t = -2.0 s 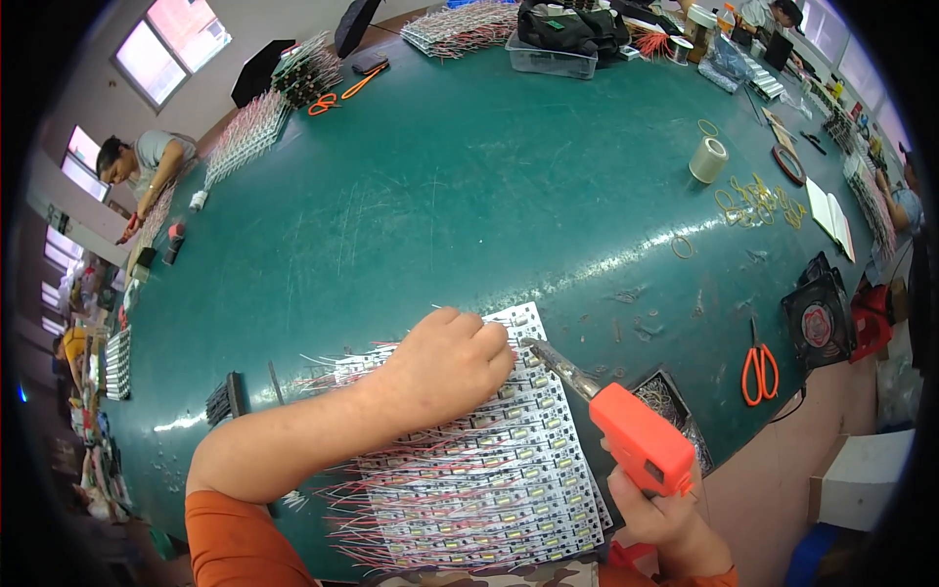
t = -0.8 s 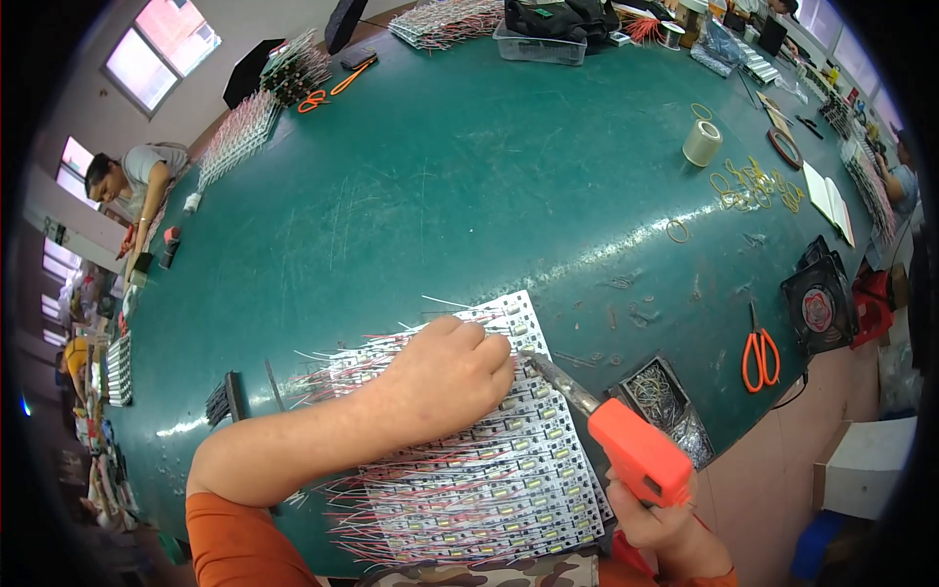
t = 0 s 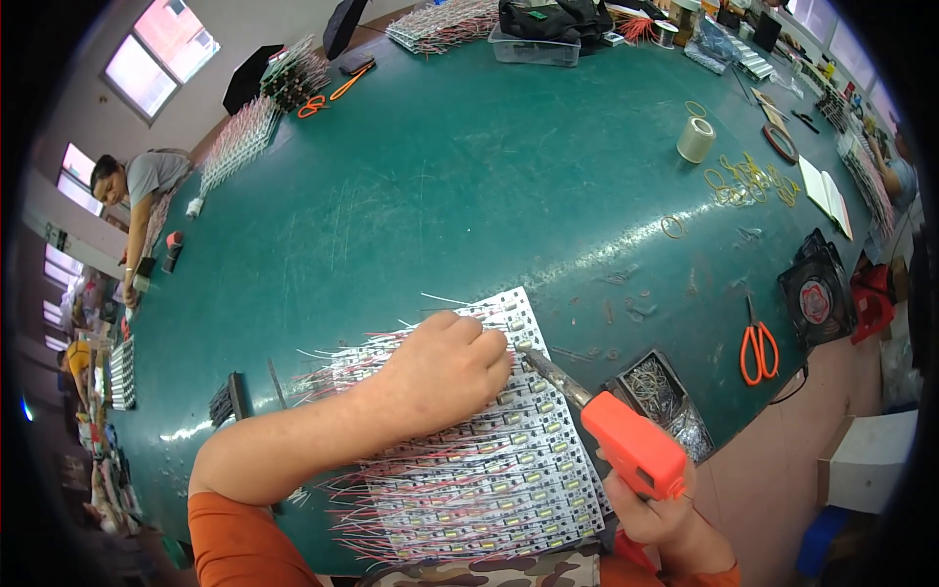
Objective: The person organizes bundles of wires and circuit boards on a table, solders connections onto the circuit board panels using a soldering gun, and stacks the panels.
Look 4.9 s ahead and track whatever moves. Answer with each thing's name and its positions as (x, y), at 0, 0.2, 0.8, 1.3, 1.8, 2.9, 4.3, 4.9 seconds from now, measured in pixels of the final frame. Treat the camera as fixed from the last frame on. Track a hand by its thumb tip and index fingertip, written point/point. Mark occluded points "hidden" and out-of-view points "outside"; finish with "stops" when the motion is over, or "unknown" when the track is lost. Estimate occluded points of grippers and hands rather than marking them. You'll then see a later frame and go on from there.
orange soldering gun: (627, 439) (622, 437) (637, 439) (640, 456) (630, 459) (635, 462) (633, 478) (645, 482)
left hand: (492, 375)/(490, 365) (489, 377)/(490, 366) (497, 371)/(486, 369) (475, 372)/(487, 355) (492, 397)/(503, 380) (490, 399)/(501, 380) (500, 417)/(509, 400) (498, 416)/(505, 402)
right hand: (603, 486)/(634, 423) (601, 485)/(628, 426) (611, 487)/(645, 427) (614, 496)/(647, 440) (607, 501)/(637, 445) (611, 504)/(640, 448) (611, 514)/(640, 464) (615, 520)/(647, 472)

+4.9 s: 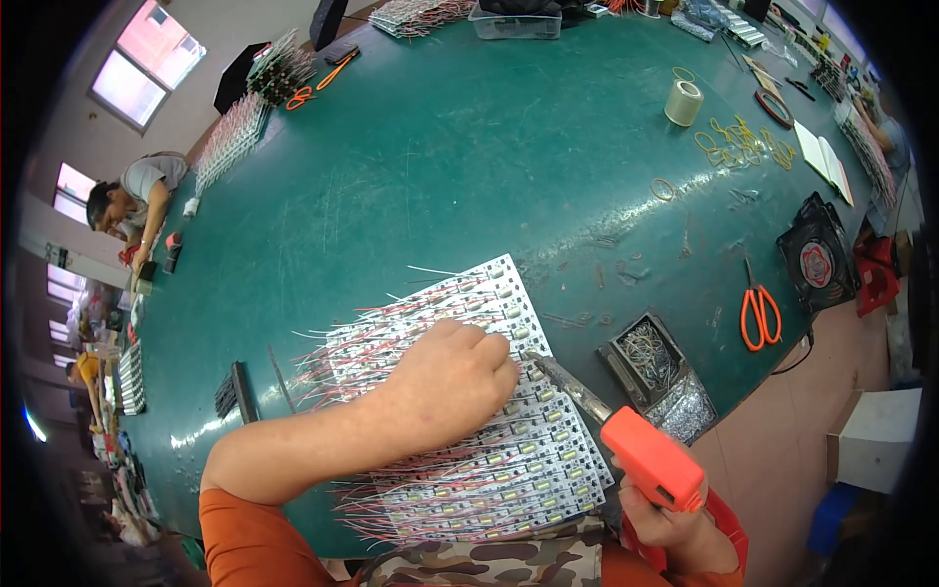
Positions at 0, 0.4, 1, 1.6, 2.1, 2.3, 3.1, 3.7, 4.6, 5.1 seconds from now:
orange soldering gun: (646, 453) (643, 455) (646, 472) (640, 469) (650, 474) (650, 474) (648, 490) (642, 488) (659, 489) (663, 493)
left hand: (491, 388)/(498, 373) (492, 387)/(497, 373) (500, 406)/(504, 396) (499, 407)/(512, 389) (493, 408)/(508, 389) (493, 408)/(508, 389) (509, 424)/(512, 415) (507, 427)/(519, 406) (506, 425)/(515, 408) (500, 422)/(513, 403)
right hand: (617, 494)/(647, 443) (616, 497)/(651, 442) (617, 510)/(639, 470) (615, 510)/(646, 458) (619, 512)/(641, 473) (621, 512)/(644, 472) (620, 524)/(649, 481) (617, 522)/(648, 478) (628, 522)/(647, 490) (630, 531)/(652, 493)

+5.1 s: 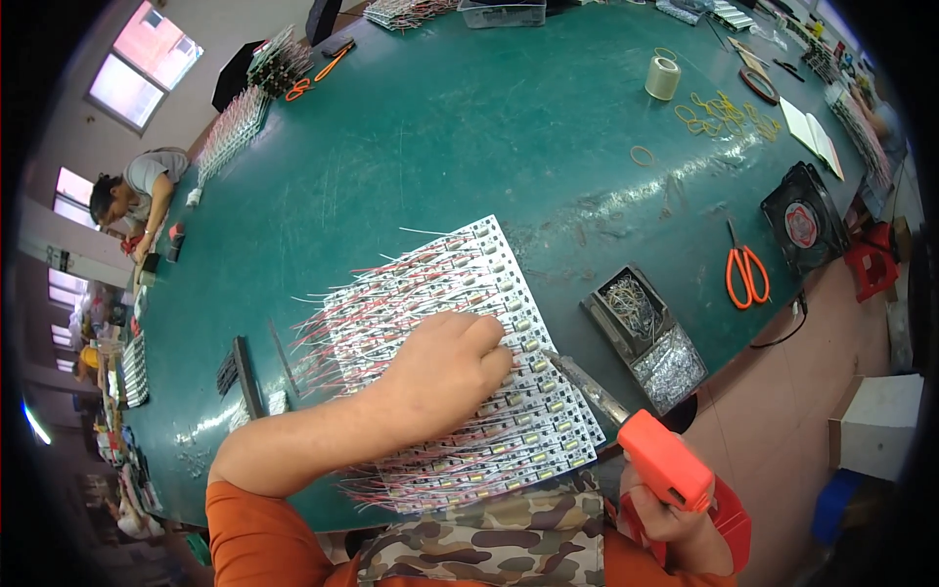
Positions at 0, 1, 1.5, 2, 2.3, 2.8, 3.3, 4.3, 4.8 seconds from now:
orange soldering gun: (657, 455) (642, 465) (637, 465) (647, 469) (650, 469) (652, 483) (643, 480) (648, 482) (663, 477)
left hand: (488, 376)/(501, 358) (499, 402)/(502, 388) (500, 401)/(500, 388) (500, 400)/(502, 387) (500, 399)/(501, 386) (507, 416)/(520, 400) (509, 416)/(516, 402) (510, 415)/(517, 401) (503, 406)/(516, 390)
right hand: (625, 496)/(646, 454) (629, 494)/(635, 472) (627, 490)/(635, 468) (636, 492)/(637, 479) (622, 503)/(653, 459) (625, 514)/(655, 470) (619, 510)/(649, 468) (625, 511)/(655, 470) (630, 512)/(658, 472)

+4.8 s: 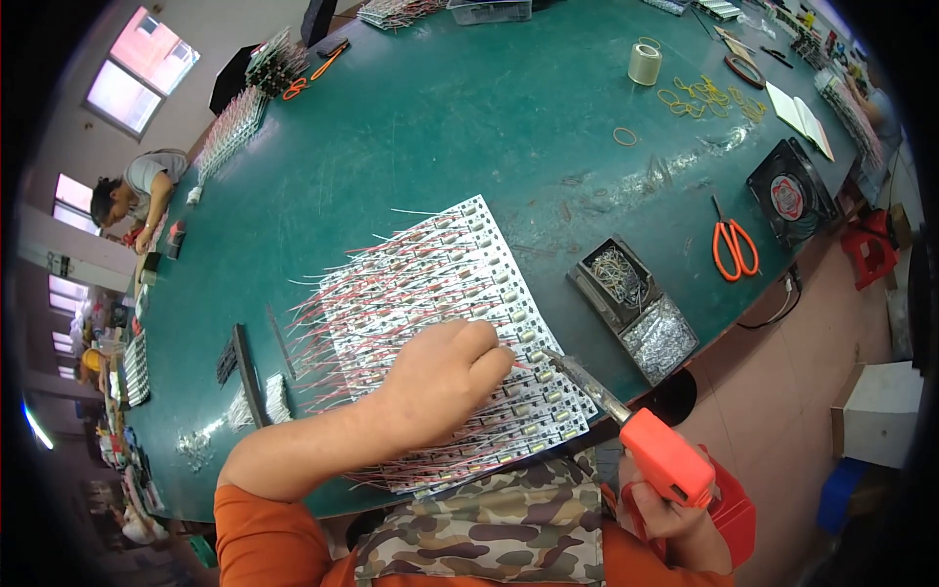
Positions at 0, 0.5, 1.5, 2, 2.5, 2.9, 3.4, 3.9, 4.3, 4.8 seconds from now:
orange soldering gun: (659, 452) (642, 458) (640, 458) (643, 456) (652, 460) (655, 465) (646, 473) (639, 473) (650, 473) (655, 475)
left hand: (492, 377)/(505, 361) (500, 392)/(508, 375) (499, 393)/(501, 381) (499, 391)/(498, 382) (499, 392)/(512, 372) (495, 386)/(510, 366) (502, 409)/(521, 388) (506, 411)/(512, 396) (508, 408)/(510, 399) (501, 408)/(519, 387)
right hand: (627, 490)/(653, 446) (617, 492)/(645, 443) (623, 487)/(639, 457) (619, 489)/(646, 445) (625, 494)/(655, 448) (626, 499)/(654, 458) (624, 505)/(650, 464) (620, 503)/(644, 462) (633, 499)/(649, 473) (632, 506)/(663, 459)

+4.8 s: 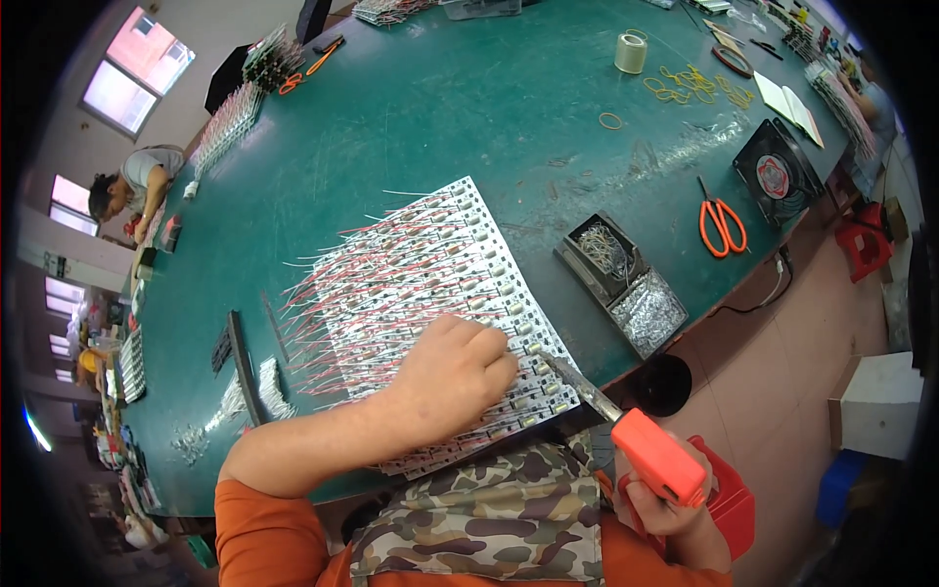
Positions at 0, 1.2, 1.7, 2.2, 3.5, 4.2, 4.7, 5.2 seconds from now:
orange soldering gun: (650, 452) (643, 465) (643, 465) (652, 468) (649, 423) (651, 421) (664, 422) (690, 446)
left hand: (491, 384)/(509, 363) (498, 404)/(523, 377) (502, 404)/(520, 378) (503, 405)/(521, 378) (256, 434)/(256, 432) (238, 426)/(235, 425) (241, 420)/(240, 421) (396, 410)/(407, 395)
right hand: (627, 485)/(657, 434) (629, 490)/(637, 470) (630, 489)/(634, 475) (639, 491)/(641, 483) (627, 463)/(639, 414) (629, 457)/(638, 416) (641, 459)/(649, 417) (660, 482)/(663, 450)

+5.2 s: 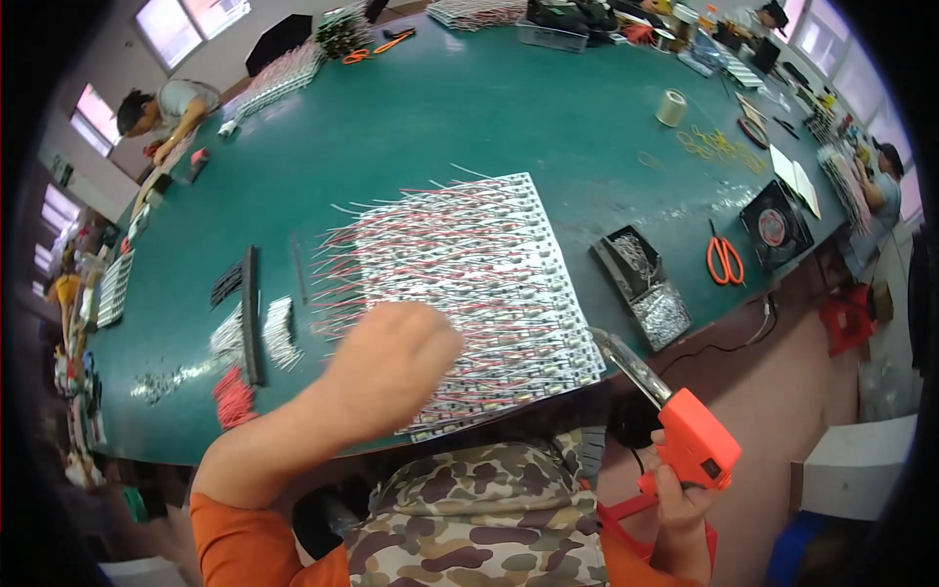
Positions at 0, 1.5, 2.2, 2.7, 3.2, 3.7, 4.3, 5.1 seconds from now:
orange soldering gun: (693, 434) (660, 466) (670, 470) (676, 475) (665, 487) (660, 481) (652, 482) (647, 484)
left hand: (434, 359)/(453, 343) (537, 397)/(552, 376) (537, 397)/(550, 378) (540, 396)/(558, 378) (541, 409)/(563, 393) stops
right hand: (663, 469)/(669, 437) (632, 499)/(657, 461) (642, 497)/(655, 471) (641, 508)/(644, 488) (630, 524)/(642, 500) (632, 513)/(663, 467) (632, 503)/(657, 472) (623, 509)/(654, 470)

